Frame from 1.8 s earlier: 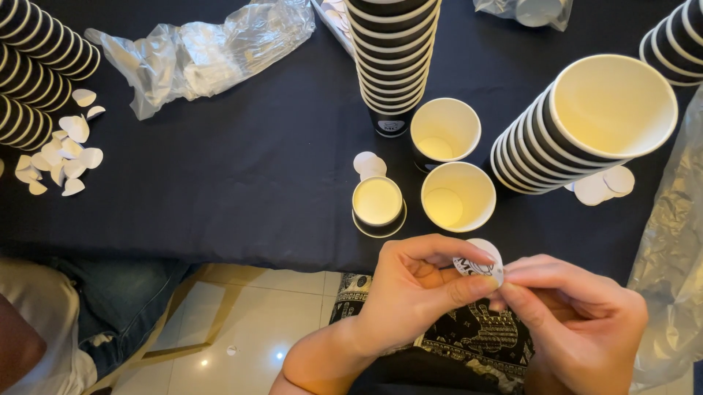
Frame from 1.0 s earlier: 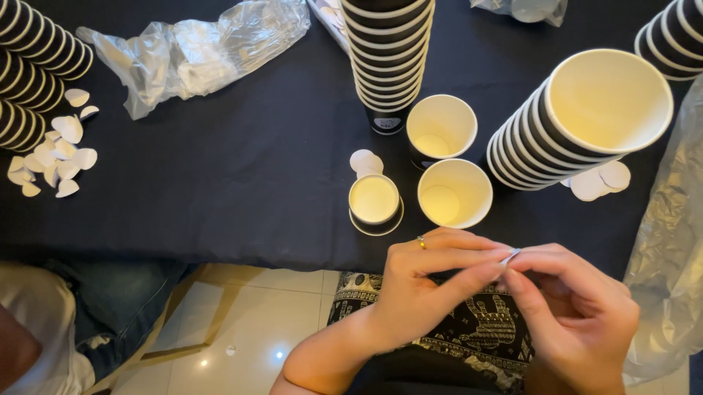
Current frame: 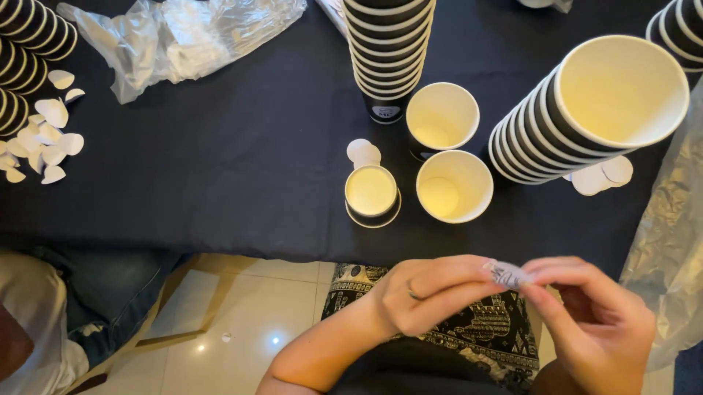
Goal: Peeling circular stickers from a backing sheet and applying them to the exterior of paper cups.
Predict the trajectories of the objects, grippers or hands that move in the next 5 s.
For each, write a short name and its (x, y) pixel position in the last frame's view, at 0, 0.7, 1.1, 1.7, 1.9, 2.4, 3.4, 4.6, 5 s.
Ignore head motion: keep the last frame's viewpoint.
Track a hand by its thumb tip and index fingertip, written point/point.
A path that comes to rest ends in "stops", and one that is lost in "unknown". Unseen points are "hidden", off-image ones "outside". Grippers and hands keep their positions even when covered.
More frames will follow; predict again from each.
black paper cup: (453, 188) (467, 202) (474, 216) (447, 219) (445, 215) (455, 213) (470, 226) (458, 86) (448, 104)
round white logo sticker: (506, 274) (567, 230) (571, 238) (604, 233) (541, 238) (484, 244) (493, 245) (439, 124) hidden
left hand: (483, 289)/(494, 278) (477, 237)/(436, 171) (435, 215)/(439, 180) (456, 244)/(443, 183) (454, 240)/(428, 173) (472, 269)/(427, 165) (476, 250)/(459, 199) (331, 165)/(341, 149) (369, 164)/(363, 146)
right hand: (533, 284)/(535, 281) (551, 289)/(579, 258) (481, 276)/(563, 270) (481, 277)/(594, 253) (563, 261)/(575, 240) (509, 236)/(511, 232) (514, 227)/(521, 222) (441, 120)/(467, 107) (353, 232)/(372, 158)

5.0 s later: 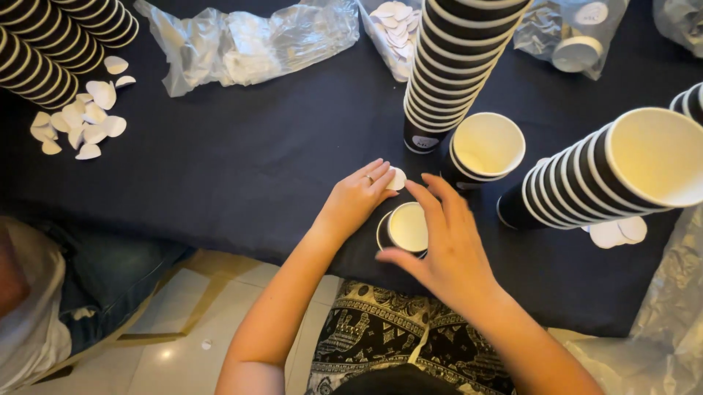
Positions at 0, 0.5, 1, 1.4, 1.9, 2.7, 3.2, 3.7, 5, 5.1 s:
black paper cup: (404, 230) (438, 216) (445, 216) stops
round white logo sticker: hidden (374, 188) (353, 210) (424, 249) (474, 260) (492, 290) (504, 293) (506, 290) (507, 297) (508, 296)
left hand: (395, 190)/(392, 173) (369, 172)/(378, 174) (353, 207)/(351, 200) (424, 245)/(415, 230) (476, 273)/(494, 266) (510, 307)/(513, 287) (523, 308)/(523, 287) (525, 306)/(525, 283) (523, 316)/(525, 290) (523, 315)/(526, 291)
right hand: (382, 253)/(415, 186) (444, 240)/(466, 215) (461, 250)/(465, 238) (456, 264)/(455, 243) (486, 281)/(487, 269) (520, 307)/(513, 295) (530, 309)/(519, 296) (531, 307)/(523, 297) stops

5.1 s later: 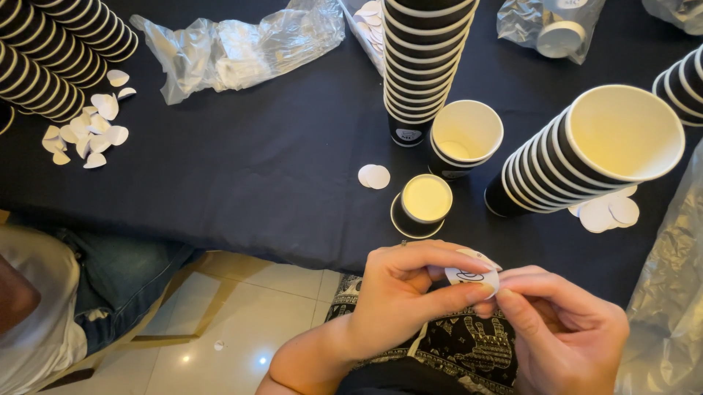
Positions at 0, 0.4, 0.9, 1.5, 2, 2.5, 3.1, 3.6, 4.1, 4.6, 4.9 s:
black paper cup: (423, 204) (423, 204) (423, 204) (423, 204) (423, 204) (450, 231) (484, 245) (442, 256) (458, 244) (463, 248) (465, 250)
round white logo sticker: (472, 279) (481, 268) (490, 282) (467, 280) (591, 270) (578, 224) (631, 232) (601, 253) (485, 263) (475, 264) (477, 263)
round white sticker backing: hidden hidden (497, 275) (624, 214) stops
left hand: (482, 295)/(484, 271) (480, 287)/(483, 272) (486, 283)/(490, 277) (468, 297)/(440, 267) (456, 262)/(401, 233) (433, 249)/(408, 192) (467, 279)/(443, 213) (430, 286)/(477, 241) (450, 249)/(431, 198) (437, 261)/(442, 201) (445, 268)/(446, 203)
right hand: (500, 294)/(494, 284) (496, 290)/(492, 288) (510, 296)/(506, 294) (624, 217)/(619, 238) (594, 273)/(594, 277) (453, 289)/(561, 235) (463, 268)/(587, 238) (545, 290)/(596, 269) (502, 259)/(503, 265) (490, 259)/(493, 258) (489, 258)/(495, 254)

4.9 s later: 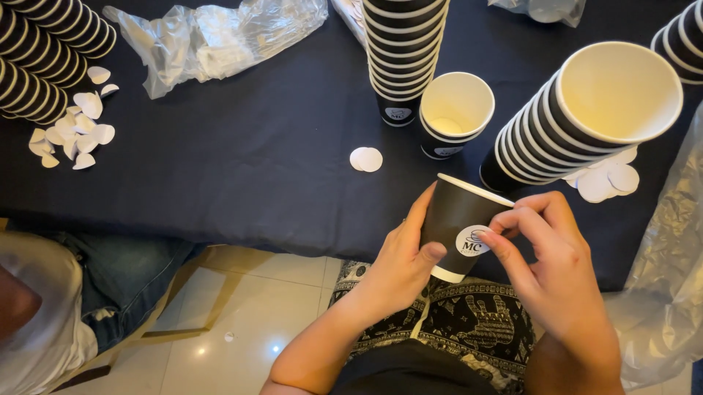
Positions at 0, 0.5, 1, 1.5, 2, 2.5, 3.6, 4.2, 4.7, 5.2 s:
black paper cup: (456, 108) (456, 108) (456, 108) (456, 108) (464, 117) (471, 125) (461, 145) stops
black paper cup: (461, 227) (463, 229) (459, 236) (408, 193) (474, 89) (476, 116) (466, 137) stops
black paper cup: (446, 144) (446, 144) (446, 144) (446, 144) (450, 145) (453, 146) (448, 170) stops
tall stack of black paper cups: (571, 123) (571, 123) (571, 123) (571, 123) (571, 123) (571, 123) (571, 123) (571, 123) (571, 123) outside
round white logo sticker: (475, 240) (470, 239) (466, 257) hidden hidden hidden hidden hidden hidden hidden
round white logo sticker: (361, 158) (361, 158) (361, 158) (361, 158) (361, 158) (361, 158) (361, 158) (363, 166) (378, 181) (371, 164)
left hand: (439, 246)/(441, 181) (456, 236)/(440, 189) (457, 260)/(438, 195) (427, 234)/(374, 162) (479, 125)/(436, 53) (487, 160)/(445, 90) (408, 181)/(392, 130) (360, 173)/(361, 158) (384, 187)/(385, 169) (404, 170)/(388, 123)
right hand: (487, 234)/(493, 229) (469, 224)/(500, 234) (474, 230)/(513, 249) (513, 206)/(504, 232) (509, 212)/(508, 234) (500, 209)/(502, 228) (494, 213)/(495, 233) (510, 211)/(506, 230) (509, 196)/(612, 154) (620, 108)/outside

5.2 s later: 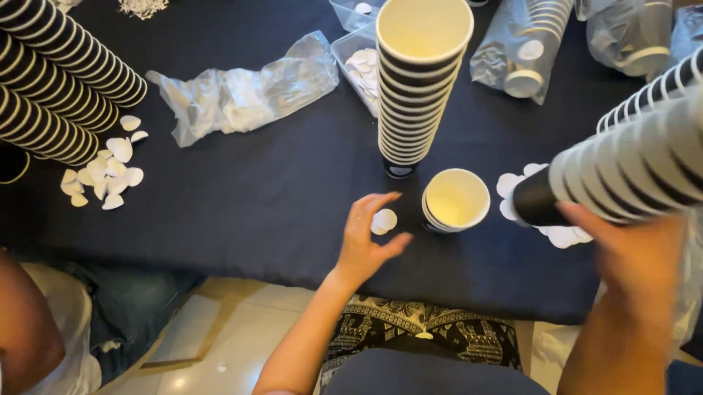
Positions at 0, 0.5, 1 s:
black paper cup: (451, 205) (447, 210) (448, 219)
tall stack of black paper cups: (621, 176) (541, 165) (491, 154)
left hand: (407, 234)/(395, 198) (468, 235)/(453, 174) (465, 234)/(454, 172)
right hand: (564, 204)/(615, 157) (486, 219)/(534, 169) (456, 198)/(513, 157)

